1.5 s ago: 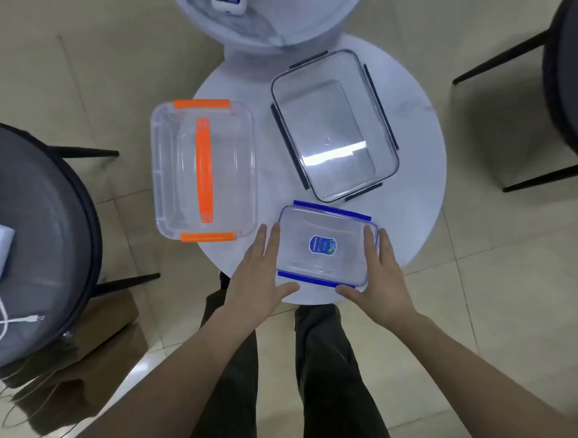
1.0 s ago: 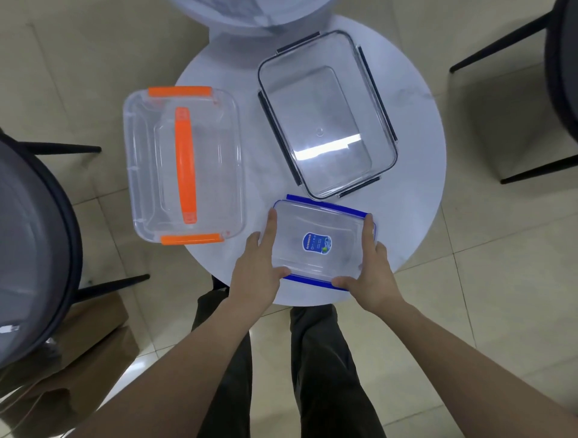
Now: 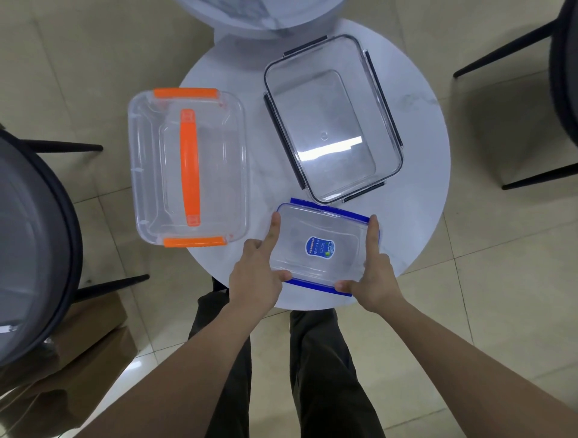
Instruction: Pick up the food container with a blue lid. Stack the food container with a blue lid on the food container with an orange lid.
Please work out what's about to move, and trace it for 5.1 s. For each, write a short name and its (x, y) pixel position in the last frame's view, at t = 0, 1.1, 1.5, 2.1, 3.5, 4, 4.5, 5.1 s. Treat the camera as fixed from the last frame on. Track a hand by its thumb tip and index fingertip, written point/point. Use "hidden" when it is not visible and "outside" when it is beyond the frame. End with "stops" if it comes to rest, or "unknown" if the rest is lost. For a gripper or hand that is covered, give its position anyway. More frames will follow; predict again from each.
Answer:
clear container with blue lid clips: (322, 247) (336, 277) (334, 269) (334, 256) (238, 231) (163, 170) (162, 158) (173, 168)
left hand: (288, 268)/(270, 212) (283, 283)/(266, 272) (273, 298)/(266, 286) (270, 295)/(260, 275) (193, 232)/(198, 213) (111, 163)/(125, 171) (112, 146)/(125, 166) (130, 154)/(130, 145)
right hand: (326, 278)/(368, 218) (364, 319)/(399, 250) (393, 276)/(422, 245) (377, 270)/(398, 247) (282, 224)/(284, 209) (210, 156)/(209, 140) (205, 147)/(211, 139) (211, 161)/(224, 138)

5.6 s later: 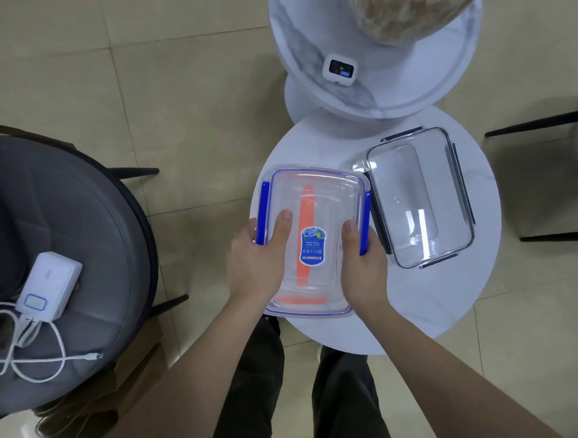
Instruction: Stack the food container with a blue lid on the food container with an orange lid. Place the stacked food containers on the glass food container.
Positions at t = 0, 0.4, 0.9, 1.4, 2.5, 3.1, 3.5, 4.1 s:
clear container with blue lid clips: (312, 242) (313, 242) (317, 242) (332, 263) (511, 250) (500, 231) (498, 231) (518, 205)
clear container with orange handle: (306, 238) (306, 238) (309, 237) (319, 255) (470, 246) (467, 228) (464, 227) (480, 206)
left hand: (281, 209)/(279, 225) (282, 210)/(277, 222) (284, 208)/(279, 232) (302, 235)/(287, 248) (415, 220)/(399, 233) (438, 258)/(410, 240) (431, 257)/(415, 240) (441, 235)/(429, 223)
right hand: (350, 221)/(343, 221) (347, 221)/(342, 219) (349, 221)/(343, 216) (365, 237)/(356, 228) (574, 206)/(518, 207) outside/(528, 183) (533, 264)/(522, 255) (531, 244)/(536, 236)

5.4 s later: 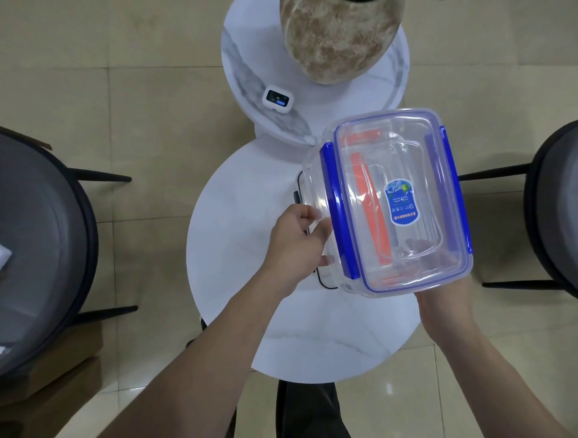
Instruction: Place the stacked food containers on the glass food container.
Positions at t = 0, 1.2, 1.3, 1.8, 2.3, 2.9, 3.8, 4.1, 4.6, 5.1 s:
clear container with blue lid clips: (398, 203) (398, 205) (398, 205) (401, 204) (401, 204) (401, 204) (407, 207) (414, 213) (439, 218) (442, 222)
clear container with orange handle: (372, 210) (371, 212) (371, 212) (372, 213) (372, 213) (372, 213) (376, 213) (382, 218) (409, 218) (413, 221)
left hand: (333, 220)/(324, 216) (330, 222)/(321, 216) (330, 222)/(322, 216) (291, 233)/(285, 238) (280, 241)/(272, 240) (302, 191)/(288, 198) (304, 200)/(292, 206) (309, 204)/(295, 214) (318, 222)/(319, 224) (332, 226)/(329, 225)
right hand: (408, 258)/(410, 251) (411, 258)/(413, 242) (409, 261)/(412, 246) (408, 296)/(399, 288) (321, 300)/(314, 303) (309, 257)/(290, 270) (311, 258)/(294, 269) (320, 264)/(310, 273) unknown

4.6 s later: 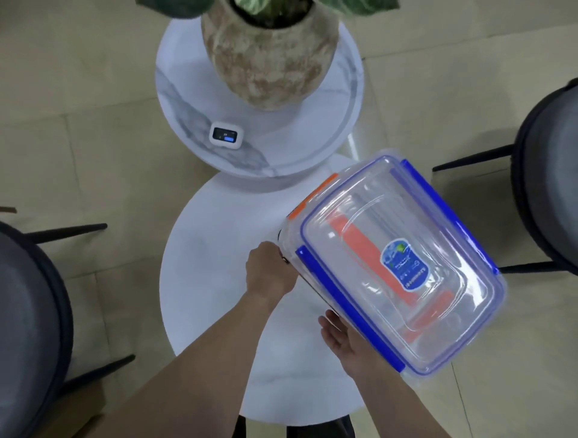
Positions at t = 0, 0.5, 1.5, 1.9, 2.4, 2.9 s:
clear container with blue lid clips: (402, 265) (414, 255) (456, 161) (462, 153) stops
clear container with orange handle: (375, 257) (385, 250) (416, 187) (419, 179) stops
left hand: (290, 260)/(288, 267) (305, 260)/(300, 263) (336, 205)/(323, 212) (342, 200)/(326, 205) stops

